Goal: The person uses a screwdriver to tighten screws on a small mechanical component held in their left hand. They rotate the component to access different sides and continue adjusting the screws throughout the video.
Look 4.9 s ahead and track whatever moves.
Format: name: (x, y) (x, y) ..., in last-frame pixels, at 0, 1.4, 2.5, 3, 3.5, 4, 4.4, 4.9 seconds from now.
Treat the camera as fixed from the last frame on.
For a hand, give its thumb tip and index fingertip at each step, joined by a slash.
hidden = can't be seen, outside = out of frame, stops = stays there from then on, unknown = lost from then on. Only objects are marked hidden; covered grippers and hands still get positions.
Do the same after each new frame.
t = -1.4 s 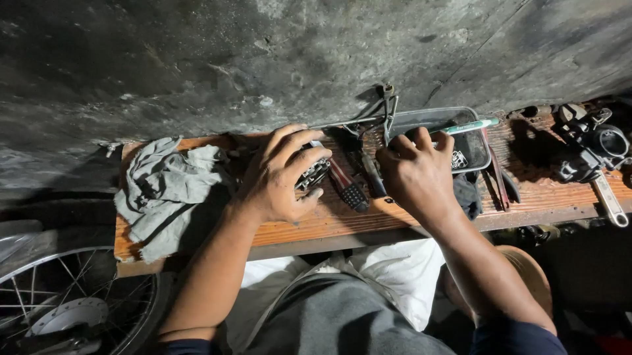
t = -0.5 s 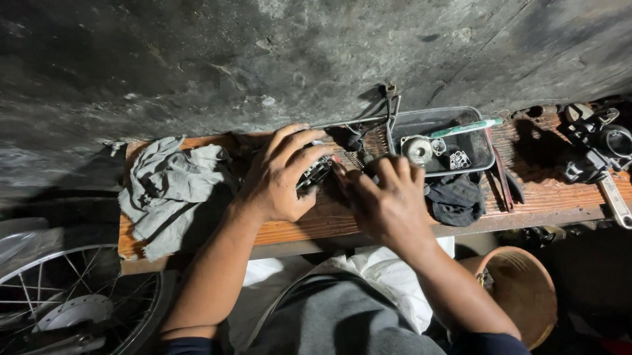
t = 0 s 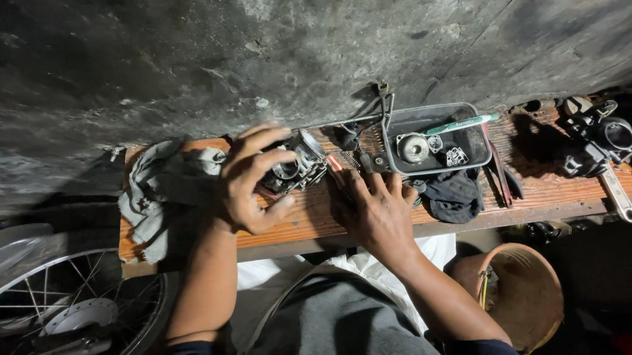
small silver metal carburetor: (295, 164) (297, 169) (303, 176) (308, 175) (311, 174) (312, 173) (305, 169) (309, 194)
screwdriver with stars-and-stripes handle: (338, 171) (338, 171) (342, 181) (343, 184) (341, 182) (341, 181) (342, 182) (349, 179)
left hand: (294, 198)/(297, 155) (315, 197)/(297, 150) (303, 209)/(318, 145) (323, 203)/(310, 144) (319, 187)/(310, 144) (322, 189)/(309, 150) (320, 188)/(298, 141) (300, 175)/(311, 160)
right hand: (338, 209)/(349, 167) (346, 209)/(361, 179) (338, 210)/(352, 180) (337, 210)/(353, 183) (339, 213)/(352, 186) (336, 213)/(352, 185) (338, 213)/(354, 185) (343, 208)/(359, 182)

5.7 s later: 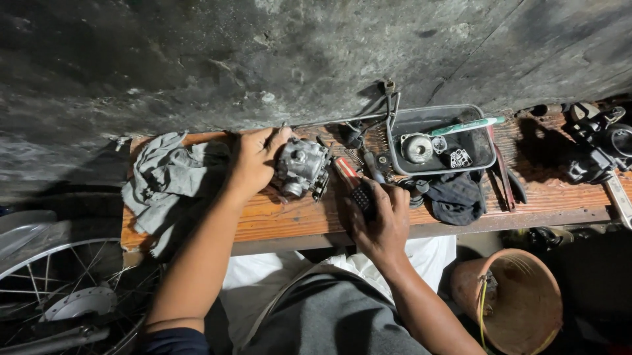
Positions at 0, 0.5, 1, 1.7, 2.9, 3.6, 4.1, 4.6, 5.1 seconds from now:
small silver metal carburetor: (301, 167) (300, 165) (301, 157) (308, 158) (316, 159) (317, 160) (319, 159) (314, 160) (311, 161)
screwdriver with stars-and-stripes handle: (349, 176) (370, 176) (392, 176) (387, 131) (356, 134) (355, 146) (343, 142) (340, 145) (324, 143)
left hand: (293, 129)/(283, 158) (283, 137)/(284, 116) (323, 175)/(299, 133) (316, 184)/(316, 136) (338, 190)/(320, 132) (339, 192)/(323, 130) (337, 192)/(323, 126) (336, 185)/(316, 140) (339, 186)/(320, 139)
right hand: (344, 203)/(365, 177) (366, 200)/(393, 184) (407, 194)/(436, 171) (428, 109)/(437, 45) (402, 108)/(387, 70) (401, 133)/(383, 97) (372, 130)/(371, 105) (379, 136)/(376, 140) (342, 133)/(328, 129)

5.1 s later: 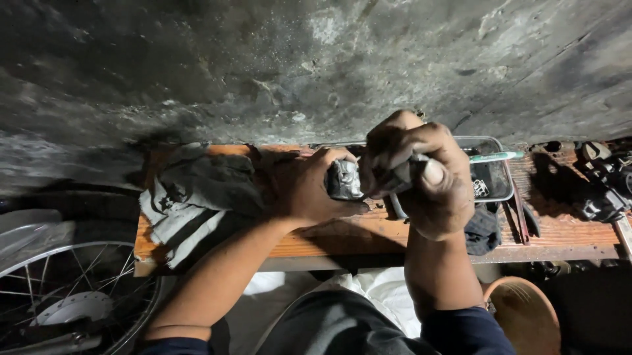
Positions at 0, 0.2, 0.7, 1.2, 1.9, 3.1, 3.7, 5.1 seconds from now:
screwdriver with stars-and-stripes handle: (393, 177) (396, 178) (409, 185) (396, 170) (400, 161) (390, 187) (415, 162) (394, 136)
left hand: (370, 207)/(356, 160) (368, 206)/(356, 159) (368, 211)/(356, 159) (372, 206)/(358, 159) (365, 204)/(354, 158) (367, 208)/(354, 161) (352, 210)/(344, 153) (353, 211)/(347, 165)
right hand: (418, 172)/(394, 162) (443, 163)/(415, 159) (449, 186)/(415, 204) (450, 154)/(419, 154) (456, 141)/(437, 161) (418, 191)/(395, 210) (500, 111)/(471, 118) (461, 90)/(434, 96)

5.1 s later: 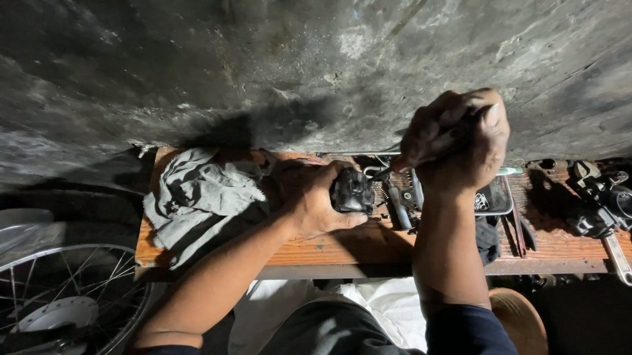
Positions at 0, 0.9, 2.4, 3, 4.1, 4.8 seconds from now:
screwdriver with stars-and-stripes handle: (420, 155) (417, 135) (406, 140) (389, 168) (355, 172) (349, 167)
right hand: (489, 117)/(460, 119) (462, 111)/(454, 101) (454, 95)/(421, 98) (450, 127)/(417, 133) (383, 144)/(367, 143) (374, 147)/(357, 144)

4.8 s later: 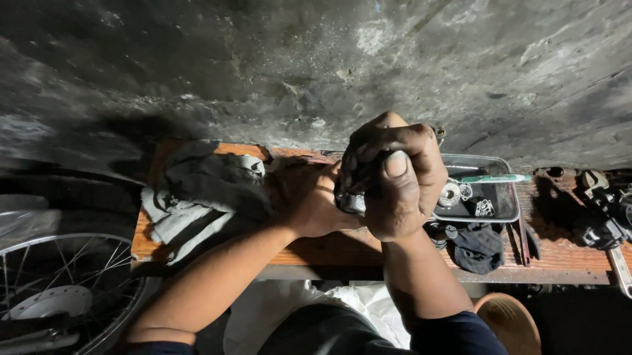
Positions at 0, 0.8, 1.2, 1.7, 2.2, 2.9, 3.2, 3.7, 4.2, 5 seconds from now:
screwdriver with stars-and-stripes handle: (363, 176) (374, 184) (374, 186) (368, 193) (360, 207) (370, 241) (376, 237) (420, 215) (446, 199) (439, 195)
left hand: (363, 220)/(365, 178) (367, 219)/(365, 177) (367, 219)/(357, 159) (369, 219)/(363, 200) (370, 210)/(357, 186) (366, 210)/(356, 185) (370, 211)/(356, 189) (348, 229)/(352, 164) (337, 243)/(372, 171) (336, 230)/(376, 174)
right hand: (392, 156)/(373, 151) (409, 165)/(390, 165) (405, 167)/(384, 169) (388, 192)/(365, 203) (392, 191)/(371, 188) (374, 242)/(353, 232) (395, 240)/(361, 228) (482, 215)/(447, 198) (530, 199)/(496, 176) (490, 193)/(481, 175)

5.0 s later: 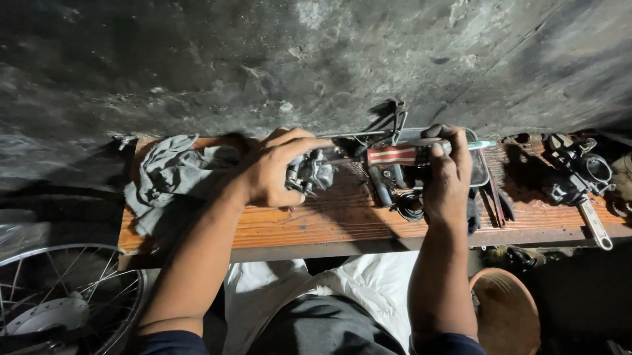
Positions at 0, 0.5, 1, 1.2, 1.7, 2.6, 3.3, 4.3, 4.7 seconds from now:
small silver metal carburetor: (309, 173) (314, 171) (315, 163) (318, 161) (323, 159) stops
screwdriver with stars-and-stripes handle: (393, 156) (401, 155) (395, 140) (397, 139) (400, 141) stops
left hand: (301, 200)/(332, 143) (324, 195)/(329, 155) (330, 181)/(326, 148) (331, 179)/(327, 146) (337, 179)/(336, 144) (334, 184)/(336, 145) stops
right hand: (435, 145)/(429, 132) (437, 140)/(427, 138) (423, 127)/(417, 115) (428, 124)/(418, 120) (431, 136)/(436, 110) (433, 125)/(427, 117) (436, 121)/(428, 122) (435, 147)/(445, 116) (439, 128)/(433, 120)

